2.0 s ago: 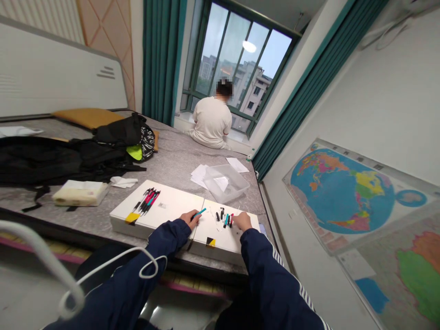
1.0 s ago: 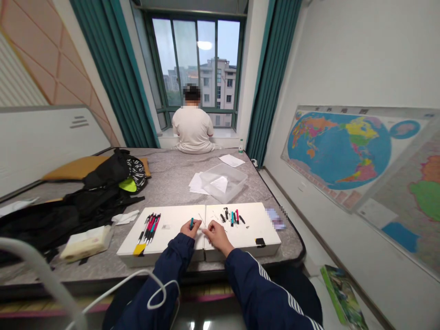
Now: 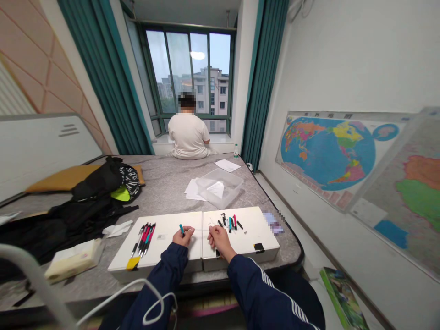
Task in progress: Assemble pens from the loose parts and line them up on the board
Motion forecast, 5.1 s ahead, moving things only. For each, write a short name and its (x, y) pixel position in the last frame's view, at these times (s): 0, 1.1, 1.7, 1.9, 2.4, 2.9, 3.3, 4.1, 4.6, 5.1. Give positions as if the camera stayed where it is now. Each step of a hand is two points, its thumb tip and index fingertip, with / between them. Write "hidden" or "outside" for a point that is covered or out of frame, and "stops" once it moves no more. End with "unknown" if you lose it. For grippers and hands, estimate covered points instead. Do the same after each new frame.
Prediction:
left hand: (195, 229)/(192, 231) (191, 227)/(191, 225) (188, 226)/(189, 226) (187, 226)/(190, 227) (181, 225)/(191, 229) (195, 230)/(200, 229) (188, 227)/(194, 227) (187, 226)/(192, 227) (188, 227)/(193, 228) (190, 227)/(193, 227)
right hand: (210, 227)/(211, 235) (211, 228)/(211, 236) (210, 233)/(209, 241) (211, 229)/(210, 240) (211, 228)/(210, 236) (206, 232)/(206, 238) (206, 234)/(203, 239) (227, 213)/(229, 214) (223, 216)/(227, 213) (225, 212)/(227, 212)

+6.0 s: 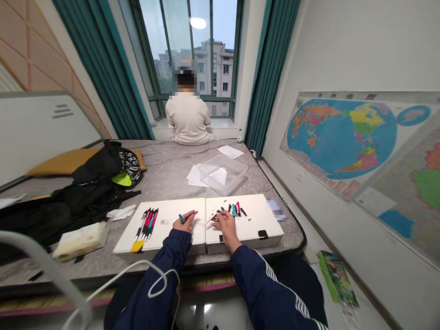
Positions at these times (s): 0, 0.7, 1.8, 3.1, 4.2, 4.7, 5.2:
thin pen refill: (212, 219) (212, 220) (205, 218) (196, 223) stops
right hand: (218, 214)/(220, 215) (219, 215)/(222, 214) (208, 222)/(208, 219) (240, 209)/(238, 210) stops

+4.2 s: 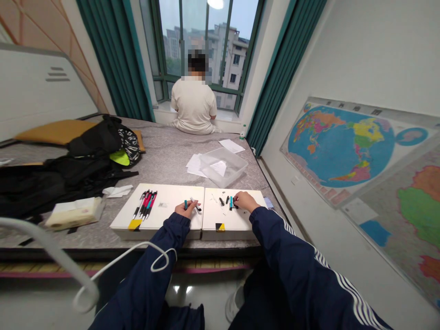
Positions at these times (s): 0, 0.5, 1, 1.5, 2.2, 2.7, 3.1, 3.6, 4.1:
right hand: (237, 203)/(236, 201) (238, 202)/(236, 201) (235, 203)/(234, 201) (238, 207)/(237, 206) (233, 206)/(231, 206) (199, 200)/(196, 199) (227, 196)/(225, 195) (238, 202)/(237, 201) (238, 201)/(237, 202)

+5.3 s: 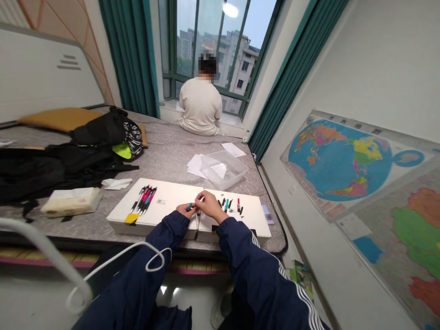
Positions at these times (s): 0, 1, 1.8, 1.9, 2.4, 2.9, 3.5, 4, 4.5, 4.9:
teal pen barrel: (190, 207) (190, 206) (175, 203) (177, 203) (187, 205) stops
thin pen refill: (197, 212) (196, 210) (187, 206) (188, 204) (194, 205) (197, 201) (202, 192) (198, 197) (199, 201) (198, 201)
left hand: (199, 207)/(198, 207) (198, 204)/(197, 205) (186, 197)/(185, 198) (188, 197)/(187, 199) (194, 203)/(193, 203) (195, 204)/(195, 203) (200, 205)/(200, 205) stops
right hand: (198, 200)/(197, 200) (207, 202)/(203, 199) (189, 202)/(189, 203) (193, 200)/(193, 201) (191, 195)/(189, 195) (197, 193)/(195, 195) (208, 177)/(205, 179) (200, 184)/(196, 187) (199, 192)/(197, 195) (199, 192)/(196, 194)

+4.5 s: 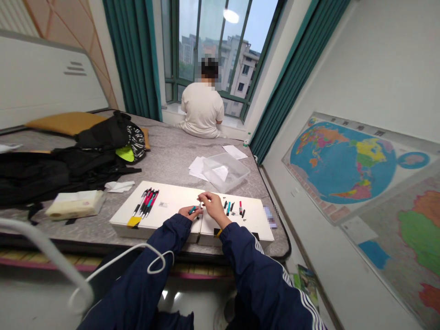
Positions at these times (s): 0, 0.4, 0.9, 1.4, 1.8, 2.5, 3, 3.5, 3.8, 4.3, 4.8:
right hand: (202, 195)/(199, 198) (201, 196)/(198, 198) (201, 199)/(201, 201) (202, 200)/(199, 201) (202, 201)/(202, 200) (237, 214)/(233, 212) (244, 209)/(244, 208) (244, 210)/(245, 209) (249, 211)/(247, 209) (246, 222)/(244, 220) (250, 216)/(249, 214)

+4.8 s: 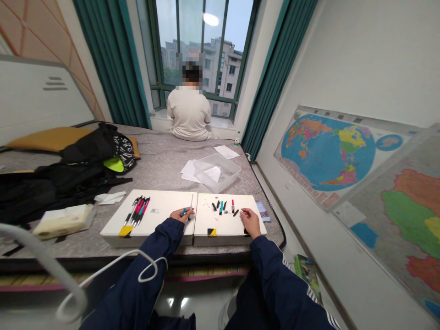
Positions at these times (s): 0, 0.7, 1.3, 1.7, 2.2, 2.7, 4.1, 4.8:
black pen grip section: (236, 213) (236, 213) (236, 213) (235, 212) (237, 211) (196, 190) (192, 202) (194, 202)
right hand: (241, 212)/(241, 210) (244, 212)/(245, 212) (244, 210)/(243, 210) (236, 212)/(241, 211) (236, 208)/(236, 210) (199, 191)/(200, 188) (193, 201)/(195, 200) (194, 202)/(195, 201)

